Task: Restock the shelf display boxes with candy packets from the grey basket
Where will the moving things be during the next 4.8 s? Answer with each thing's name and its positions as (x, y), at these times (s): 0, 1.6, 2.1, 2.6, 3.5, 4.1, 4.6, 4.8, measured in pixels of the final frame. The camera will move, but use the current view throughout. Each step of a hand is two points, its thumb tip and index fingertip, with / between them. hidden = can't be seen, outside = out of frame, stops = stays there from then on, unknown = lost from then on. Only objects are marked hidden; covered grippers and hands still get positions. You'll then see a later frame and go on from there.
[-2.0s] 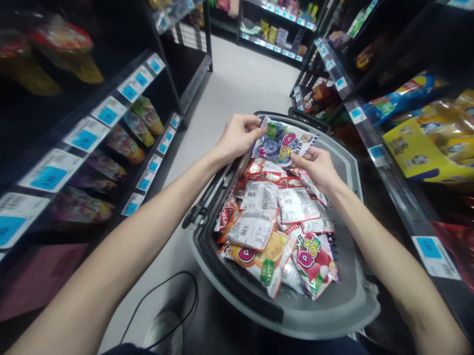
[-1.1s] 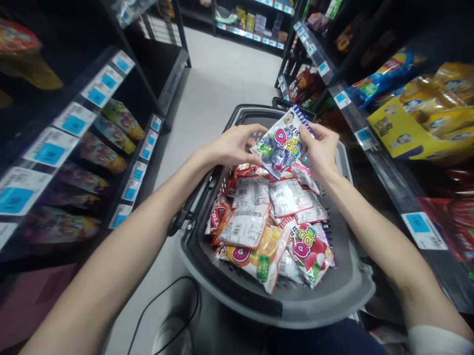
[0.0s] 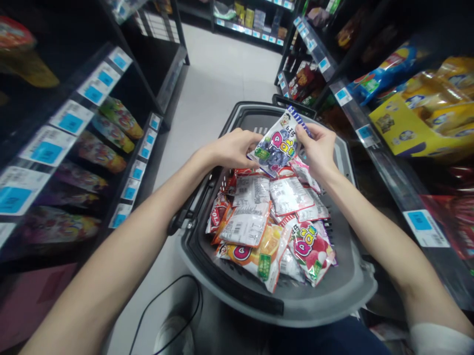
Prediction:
purple grape gummy packet: (280, 145) (279, 144) (269, 157) (275, 175) hidden hidden hidden hidden
left hand: (257, 166)/(259, 157) (246, 158)/(253, 165) (262, 136)/(265, 142) (277, 175)/(255, 165) unknown

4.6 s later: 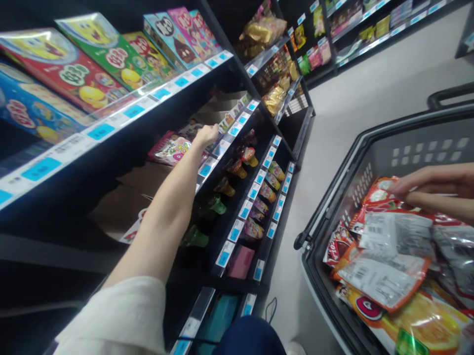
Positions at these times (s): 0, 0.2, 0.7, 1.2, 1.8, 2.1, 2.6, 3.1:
red and white apple gummy packet: (397, 233) (397, 233) (397, 233) (397, 233) (384, 223) (389, 211) (380, 178) (373, 176)

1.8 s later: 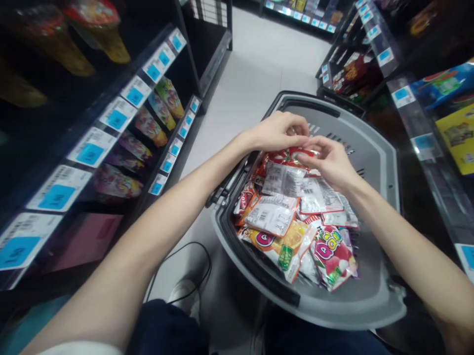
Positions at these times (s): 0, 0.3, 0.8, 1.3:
red and white apple gummy packet: (284, 176) (290, 166) (294, 138) (292, 135)
left hand: (303, 144)/(306, 142) (298, 146)/(298, 143) (299, 119)/(293, 114) (297, 110)/(290, 107)
right hand: (295, 158)/(302, 149) (302, 144)/(309, 138) (280, 169)/(284, 163) (285, 168)/(290, 166)

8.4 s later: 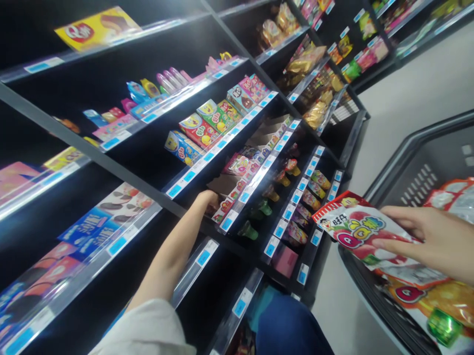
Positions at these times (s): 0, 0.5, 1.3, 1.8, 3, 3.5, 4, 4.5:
red and white apple gummy packet: hidden (359, 234) (227, 179) (212, 194) (207, 200) hidden hidden hidden

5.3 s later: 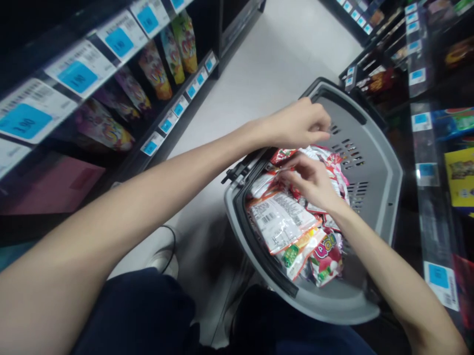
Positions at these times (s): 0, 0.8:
red cola gummy packet: (267, 183) (334, 127)
left hand: (324, 136)/(315, 144) (322, 103)/(320, 105)
right hand: (280, 170)/(284, 171) (354, 134)/(340, 140)

